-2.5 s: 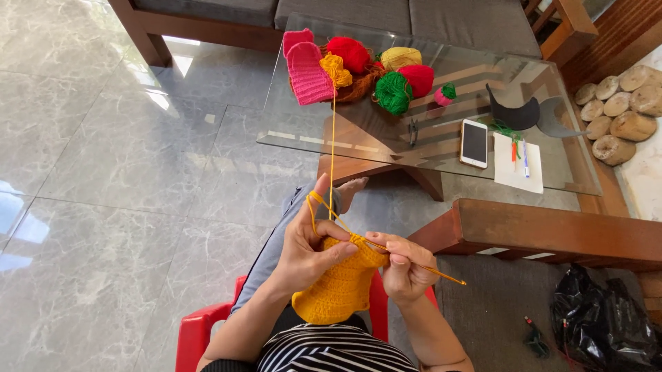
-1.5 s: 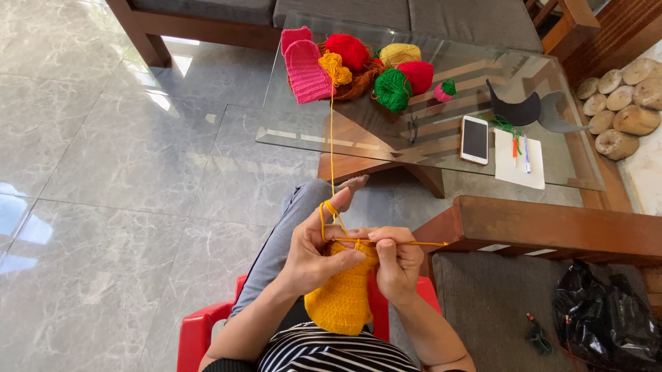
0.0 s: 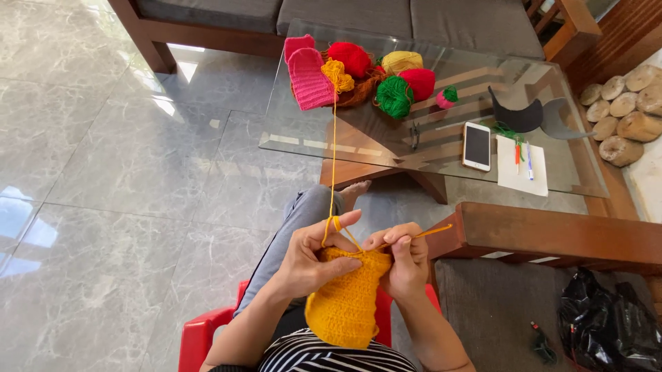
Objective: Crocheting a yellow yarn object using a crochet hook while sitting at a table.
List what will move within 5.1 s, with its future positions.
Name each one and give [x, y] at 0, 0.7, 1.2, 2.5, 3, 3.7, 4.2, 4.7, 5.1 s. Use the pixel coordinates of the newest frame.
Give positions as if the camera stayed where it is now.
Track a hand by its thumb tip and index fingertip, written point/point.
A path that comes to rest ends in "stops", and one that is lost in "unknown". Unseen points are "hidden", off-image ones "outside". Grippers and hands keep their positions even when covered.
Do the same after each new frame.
yellow crochet piece: [345, 296] [339, 287] [346, 293] [361, 297] [348, 287] [340, 284] [344, 293] [349, 290] [344, 285]
orange crochet hook: [405, 240] [408, 259] [386, 275] [406, 243] [376, 260] [416, 256] [394, 262] [411, 261] [380, 262]
left hand: [361, 267]/[358, 211] [343, 252]/[349, 257] [354, 256]/[352, 205] [322, 238]/[354, 221] [358, 247]/[341, 221] [349, 248]/[348, 254] [359, 259]/[359, 206] [366, 254]/[338, 188] [368, 256]/[337, 189]
right hand: [408, 236]/[393, 241] [394, 256]/[388, 251] [374, 266]/[370, 261] [401, 241]/[389, 245] [363, 250]/[364, 246] [405, 252]/[397, 251] [378, 256]/[370, 249] [396, 257]/[389, 253] [364, 255]/[363, 252]

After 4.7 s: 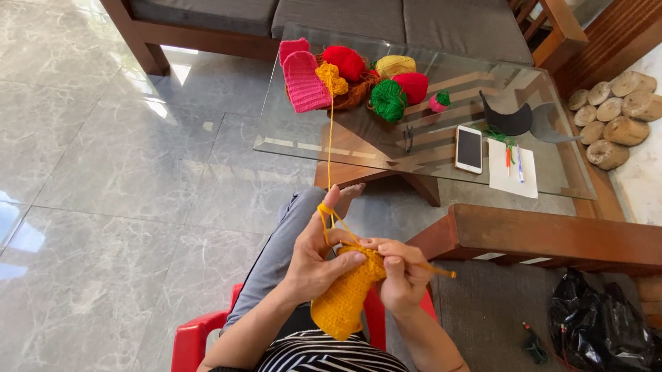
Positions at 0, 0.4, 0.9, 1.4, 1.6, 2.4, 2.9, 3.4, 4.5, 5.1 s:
yellow crochet piece: [344, 291] [340, 286] [342, 286] [332, 295] [322, 305] [334, 297] [331, 295] [332, 277] [324, 289] [324, 285]
orange crochet hook: [405, 261] [375, 263] [410, 270] [414, 263] [412, 261] [419, 275] [451, 265] [419, 246] [365, 256] [368, 256]
left hand: [361, 255]/[333, 190] [363, 257]/[332, 191] [352, 246]/[331, 190] [352, 260]/[353, 200] [345, 271]/[365, 218] [350, 257]/[352, 206] [348, 255]/[355, 209] [346, 241]/[343, 241] [344, 248]/[341, 251] [344, 247]/[346, 249]
right hand: [391, 258]/[384, 254] [359, 256]/[358, 253] [396, 263]/[391, 254] [407, 262]/[397, 254] [405, 262]/[392, 258] [411, 274]/[393, 268] [448, 265]/[434, 259] [406, 241]/[392, 236] [362, 245]/[357, 245] [360, 250]/[355, 248]

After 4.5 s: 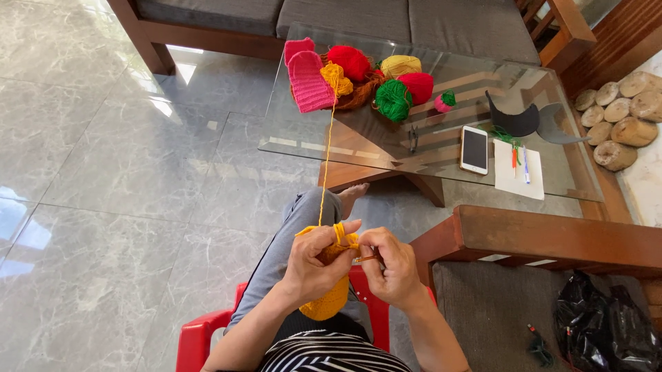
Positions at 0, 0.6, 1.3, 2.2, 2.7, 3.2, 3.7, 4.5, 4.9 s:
yellow crochet piece: [329, 289] [329, 285] [326, 289] [336, 262] [331, 292] [328, 283] [326, 276] [336, 277] [336, 277]
orange crochet hook: [370, 257] [374, 256] [373, 261] [371, 247] [358, 245] [375, 237] [384, 241] [392, 258] [393, 259]
left hand: [349, 248]/[347, 252] [350, 247]/[352, 249] [346, 245]/[350, 230] [341, 233]/[344, 242] [344, 239]/[343, 244] [347, 244]/[346, 236] [329, 225]/[327, 234] [343, 231]/[344, 223] [345, 233]/[347, 225]
right hand: [367, 246]/[362, 246] [365, 251]/[361, 248] [362, 245]/[358, 243] [366, 244]/[363, 248] [361, 241]/[358, 237] [364, 238]/[358, 233] [384, 233]/[379, 233] [380, 255]/[368, 248] [375, 252]/[367, 245]

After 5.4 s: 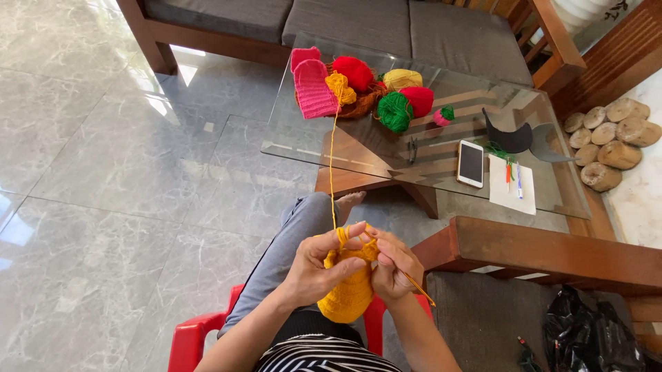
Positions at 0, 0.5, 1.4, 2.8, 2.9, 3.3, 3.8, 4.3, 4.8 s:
orange crochet hook: [403, 272] [406, 266] [384, 269] [409, 242] [408, 242] [408, 247] [409, 266] [409, 253] [373, 274]
left hand: [366, 264]/[363, 224] [366, 254]/[363, 212] [366, 252]/[361, 213] [365, 274]/[348, 206] [364, 272]/[349, 205] [354, 269]/[347, 209] [342, 255]/[345, 255] [347, 259]/[342, 258] [348, 251]/[341, 211]
right hand: [381, 257]/[377, 243] [392, 257]/[389, 249] [373, 255]/[372, 254] [407, 242]/[397, 243] [408, 243]/[398, 244] [404, 248]/[397, 248] [390, 261]/[386, 256] [397, 251]/[389, 248] [363, 269]/[361, 262]

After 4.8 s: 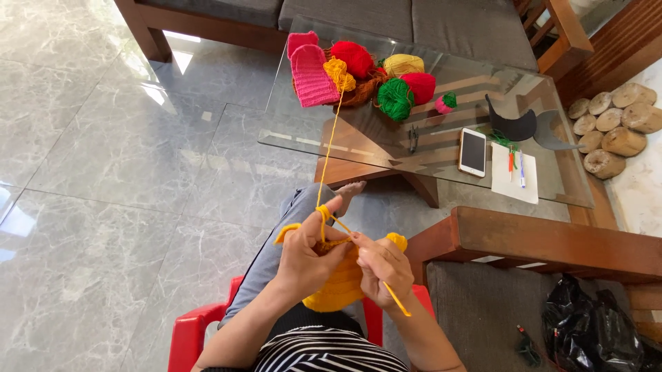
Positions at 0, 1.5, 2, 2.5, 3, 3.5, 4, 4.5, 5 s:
yellow crochet piece: [341, 279] [344, 288] [343, 287] [342, 291] [338, 292] [347, 288] [349, 289] [339, 284] [333, 303]
orange crochet hook: [374, 267] [384, 266] [382, 266] [419, 263] [417, 251] [396, 258] [393, 260] [418, 269] [413, 243]
left hand: [348, 243]/[341, 202] [365, 253]/[343, 193] [364, 252]/[344, 195] [357, 255]/[352, 202] [353, 259]/[367, 227] [364, 251]/[361, 235] [365, 257]/[352, 201] [355, 247]/[358, 221] [354, 264]/[364, 246]
right hand: [364, 261]/[362, 254] [369, 254]/[369, 255] [371, 255]/[371, 255] [399, 258]/[398, 252] [405, 251]/[399, 250] [381, 249]/[378, 246] [377, 252]/[371, 248] [403, 262]/[396, 254] [412, 245]/[400, 247]

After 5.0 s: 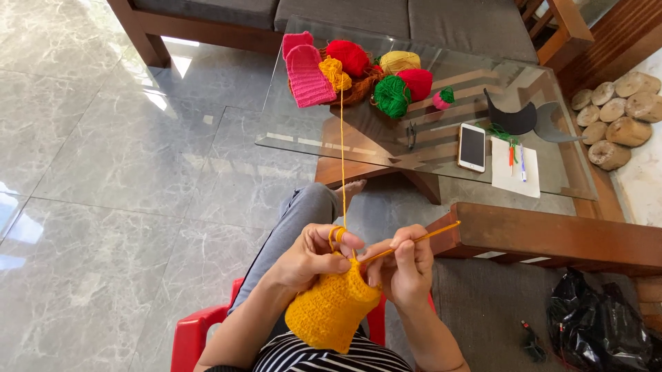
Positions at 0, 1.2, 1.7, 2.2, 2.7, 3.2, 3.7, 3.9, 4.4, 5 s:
yellow crochet piece: [330, 305] [371, 299] [341, 282] [348, 290] [339, 289] [346, 270] [343, 293] [334, 288] [344, 292] [350, 289]
orange crochet hook: [410, 243] [410, 243] [387, 263] [408, 232] [411, 238] [391, 278] [399, 272] [414, 275] [393, 253] [392, 263]
left hand: [350, 266]/[360, 247] [334, 248]/[317, 263] [364, 252]/[338, 190] [360, 262]/[346, 201] [354, 260]/[349, 208] [344, 241]/[349, 230] [354, 257]/[350, 201] [353, 253]/[350, 204] [360, 257]/[357, 206] [366, 250]/[355, 213]
right hand: [409, 245]/[396, 247] [406, 237]/[396, 245] [373, 246]/[373, 240] [409, 229]/[395, 231] [406, 235]/[396, 237] [374, 265]/[373, 258] [382, 258]/[378, 256] [398, 267]/[389, 264] [375, 250]/[370, 245] [378, 251]/[377, 245]

